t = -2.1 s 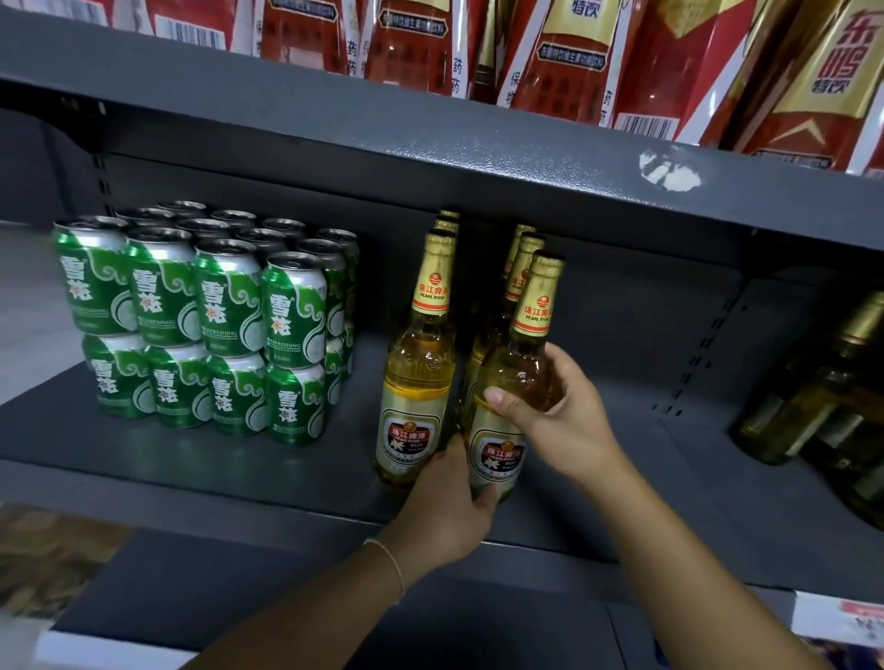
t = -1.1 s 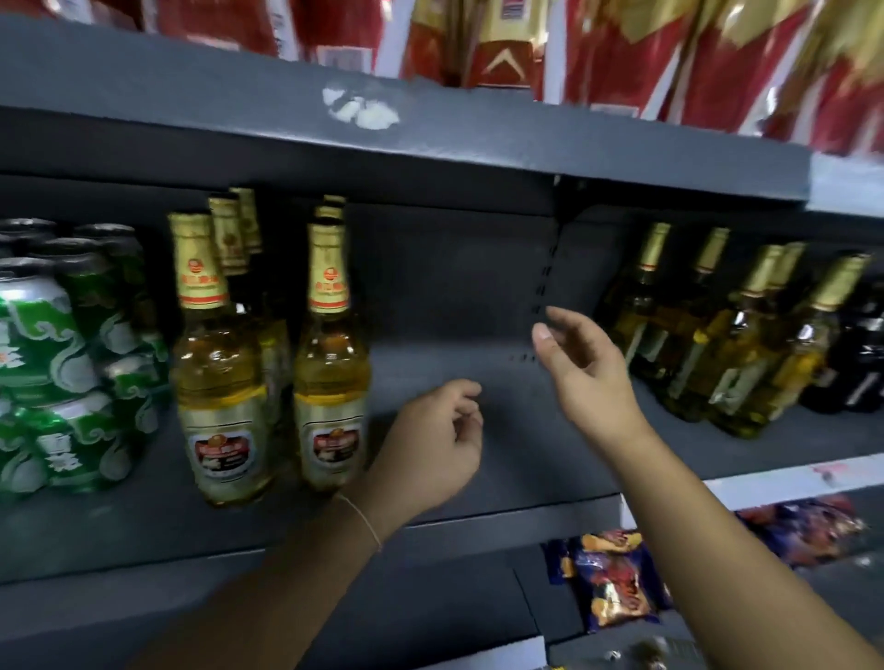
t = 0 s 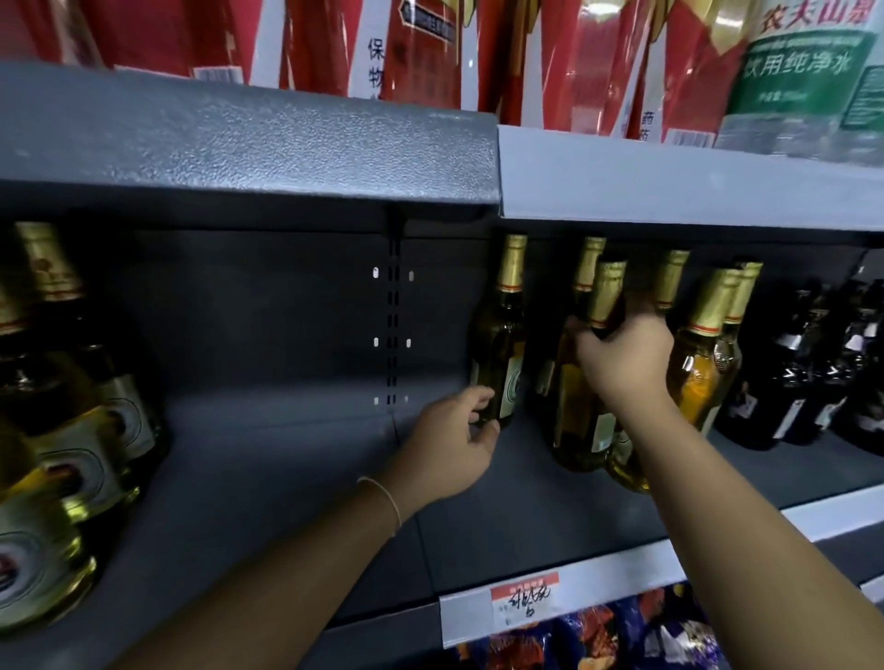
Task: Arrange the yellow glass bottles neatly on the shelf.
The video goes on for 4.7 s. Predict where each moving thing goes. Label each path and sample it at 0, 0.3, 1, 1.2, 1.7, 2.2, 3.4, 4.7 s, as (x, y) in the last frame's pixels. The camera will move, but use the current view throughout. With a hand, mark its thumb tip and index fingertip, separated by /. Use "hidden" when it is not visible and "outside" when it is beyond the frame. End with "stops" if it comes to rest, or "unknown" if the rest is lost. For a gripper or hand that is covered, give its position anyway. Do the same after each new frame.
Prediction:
yellow glass beer bottle: (590, 376) (549, 382) (372, 413) (318, 414) (215, 397) (165, 380) (187, 355) (186, 340)
left hand: (494, 418)/(491, 381) (473, 433)/(462, 392) (402, 502)/(382, 445) (367, 502)/(347, 452) (289, 476)/(253, 440) (210, 496)/(212, 449) (217, 499)/(189, 438) (442, 389)/(436, 341)
right hand: (568, 318)/(599, 315) (548, 335)/(566, 310) (399, 349)/(396, 308) (340, 350)/(342, 301) (204, 433)/(239, 363) (169, 395)/(178, 360) (171, 371)/(211, 323) (508, 336)/(525, 312)

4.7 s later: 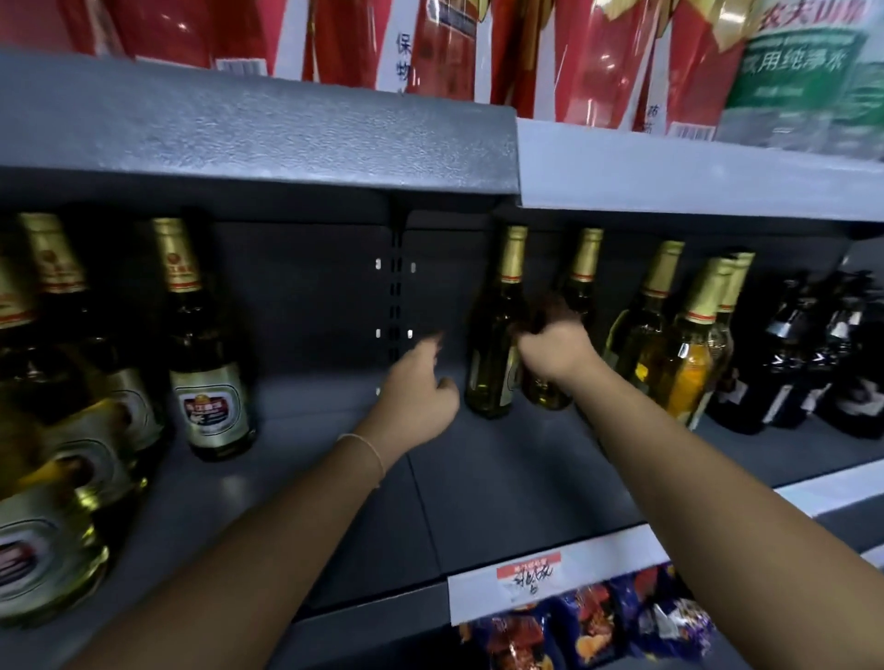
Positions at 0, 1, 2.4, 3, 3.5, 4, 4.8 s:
yellow glass beer bottle: (497, 332) (500, 343) (209, 395) (194, 380) (190, 380) (192, 380) (183, 390)
left hand: (446, 378)/(439, 331) (443, 407)/(428, 360) (229, 491)/(203, 442) (198, 522)/(174, 470) (202, 524)/(178, 465) (210, 519)/(170, 465) (253, 495)/(214, 426)
right hand: (510, 326)/(525, 303) (470, 345)/(491, 330) (164, 436)/(192, 380) (134, 409)/(156, 371) (144, 402)/(148, 367) (138, 406)/(154, 370) (223, 364)/(271, 325)

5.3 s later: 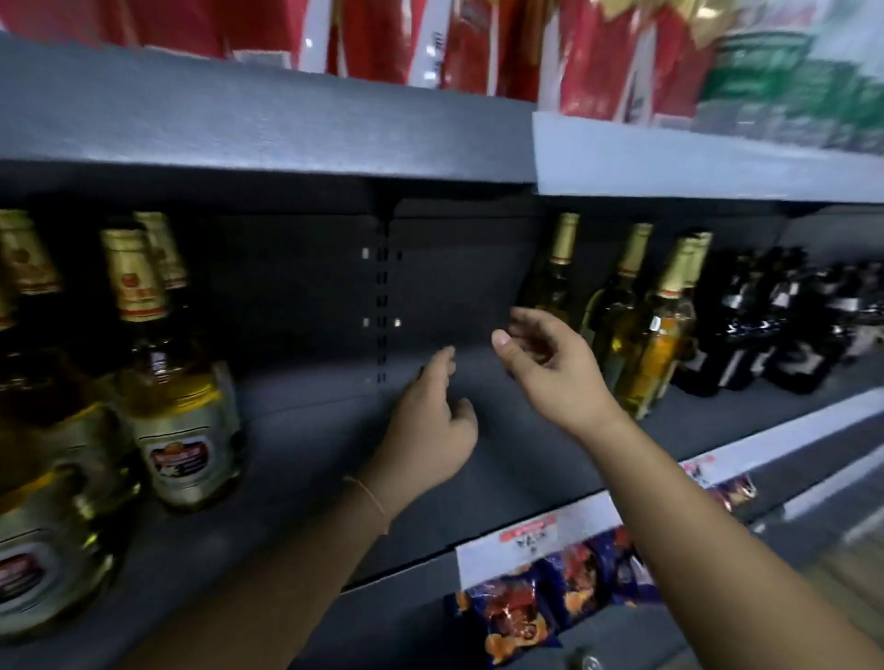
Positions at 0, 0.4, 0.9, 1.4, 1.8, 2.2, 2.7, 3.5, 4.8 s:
yellow glass beer bottle: (652, 343) (658, 346) (647, 345) (564, 355) (450, 370) (330, 386) (196, 422) (128, 447) (168, 428)
left hand: (460, 403)/(449, 349) (578, 369)/(574, 323) (564, 401)/(559, 352) (545, 437)/(524, 383) (464, 464)/(443, 415) (364, 481)/(326, 441) (253, 521)/(205, 468) (164, 593)/(127, 513) (146, 618)/(118, 535)
right hand: (494, 335)/(506, 311) (647, 316)/(676, 303) (611, 343)/(669, 311) (545, 365)/(562, 328) (449, 384)/(454, 335) (311, 412)/(327, 346) (178, 462)/(197, 372) (128, 471)/(133, 361) (164, 592)/(199, 486)

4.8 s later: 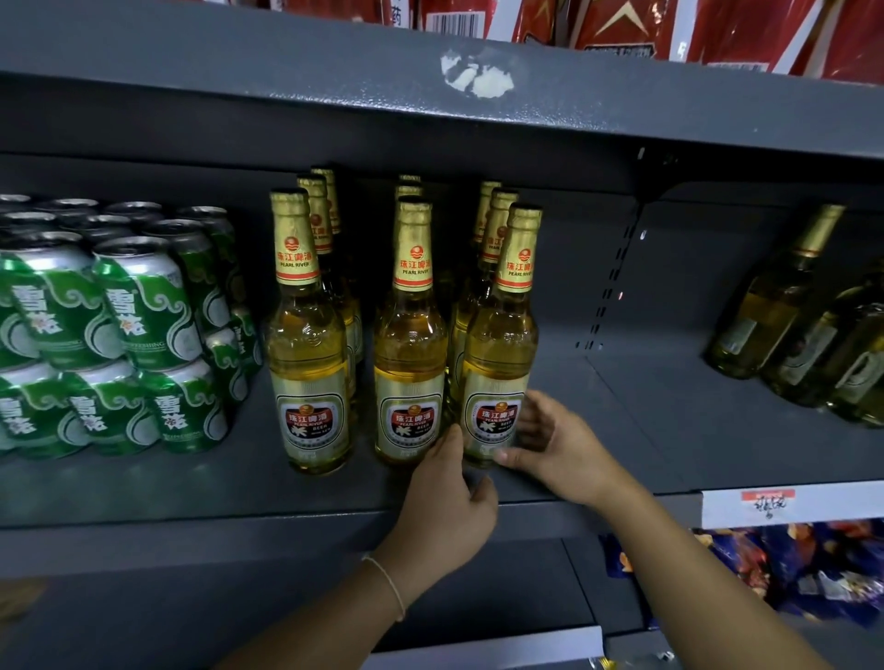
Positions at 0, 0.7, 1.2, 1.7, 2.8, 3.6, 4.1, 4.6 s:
yellow glass beer bottle: (870, 359) (870, 359) (870, 359) (870, 359) (870, 357) (741, 361) (623, 352) (581, 332)
left hand: (490, 473)/(453, 416) (477, 481)/(454, 420) (509, 460)/(520, 404) (696, 364)/(701, 318) (855, 351)/(844, 314) (818, 403)/(793, 356) (685, 404)/(648, 350) (652, 369)/(597, 329)
right hand: (494, 460)/(503, 394) (499, 456)/(501, 405) (541, 419)/(536, 390) (744, 367)/(742, 347) outside (834, 299)/(834, 301) (699, 301)/(700, 275) (632, 311)/(626, 277)

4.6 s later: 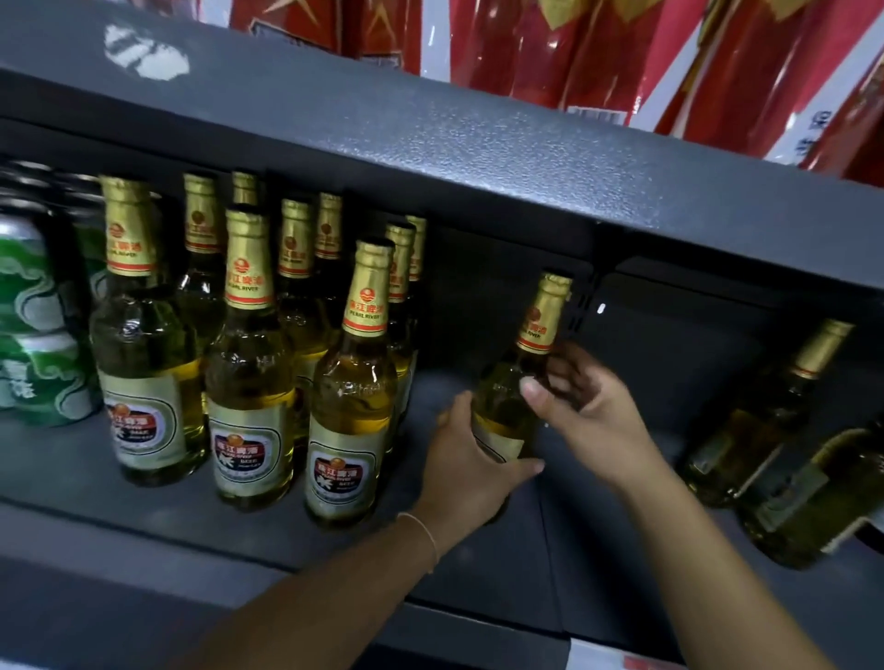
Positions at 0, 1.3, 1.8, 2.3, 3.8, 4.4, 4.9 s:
yellow glass beer bottle: (511, 401) (469, 353) (469, 349) (466, 346) (461, 337) stops
yellow glass beer bottle: (822, 490) (822, 490) (822, 490) (822, 490) (843, 472) (826, 472) (781, 472)
left hand: (547, 464)/(499, 401) (461, 452)/(429, 397) (464, 454)/(431, 398) (459, 452)/(430, 398) (755, 456)/(752, 412) (780, 517)/(767, 467) (798, 571)/(763, 513)
right hand: (524, 388)/(532, 348) (463, 354)/(491, 308) (468, 353)/(491, 309) (464, 352)/(486, 311) (854, 483)/outside (821, 474)/(846, 460) (792, 451)/(815, 454)

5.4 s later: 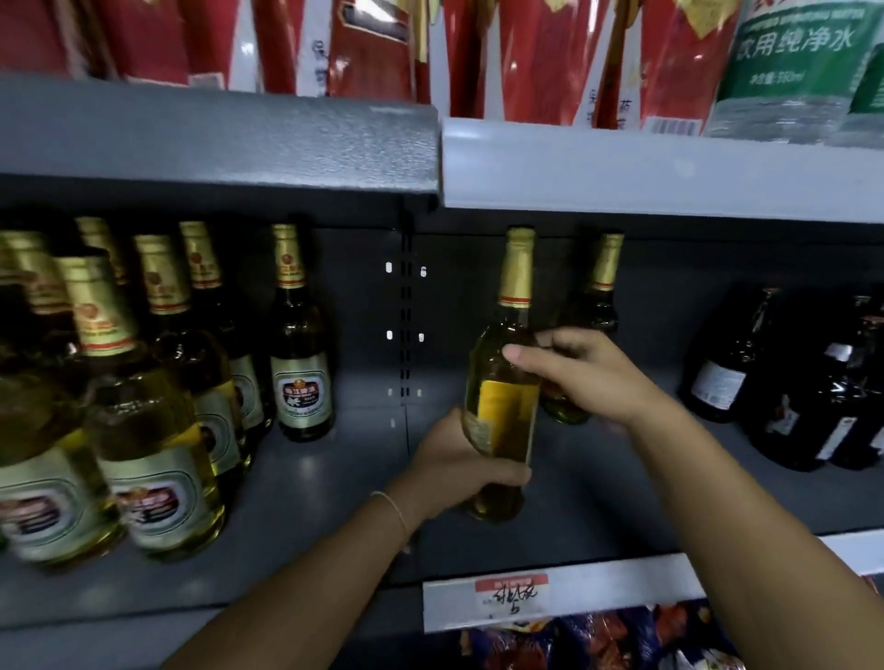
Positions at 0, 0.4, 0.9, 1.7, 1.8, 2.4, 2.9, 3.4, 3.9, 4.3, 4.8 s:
yellow glass beer bottle: (503, 387) (373, 418) (287, 391) (277, 379) (273, 374) (265, 369) (286, 368) (285, 364) (279, 363) (282, 370) (282, 370)
left hand: (532, 476)/(504, 428) (393, 519)/(418, 481) (331, 488)/(311, 439) (299, 464)/(253, 426) (291, 463)/(241, 430) (294, 475)/(246, 437) (283, 482)/(245, 430) (280, 487)/(265, 436) (277, 491)/(260, 437) (373, 459)/(393, 417) (520, 362)/(532, 323)
right hand: (508, 357)/(507, 355) (381, 390)/(379, 362) (266, 395)/(296, 353) (259, 402)/(285, 356) (253, 400)/(283, 355) (231, 387)/(276, 348) (314, 469)/(327, 418) (304, 473)/(313, 428) (302, 470)/(310, 427) (433, 395)/(437, 380) (605, 344)/(607, 334)

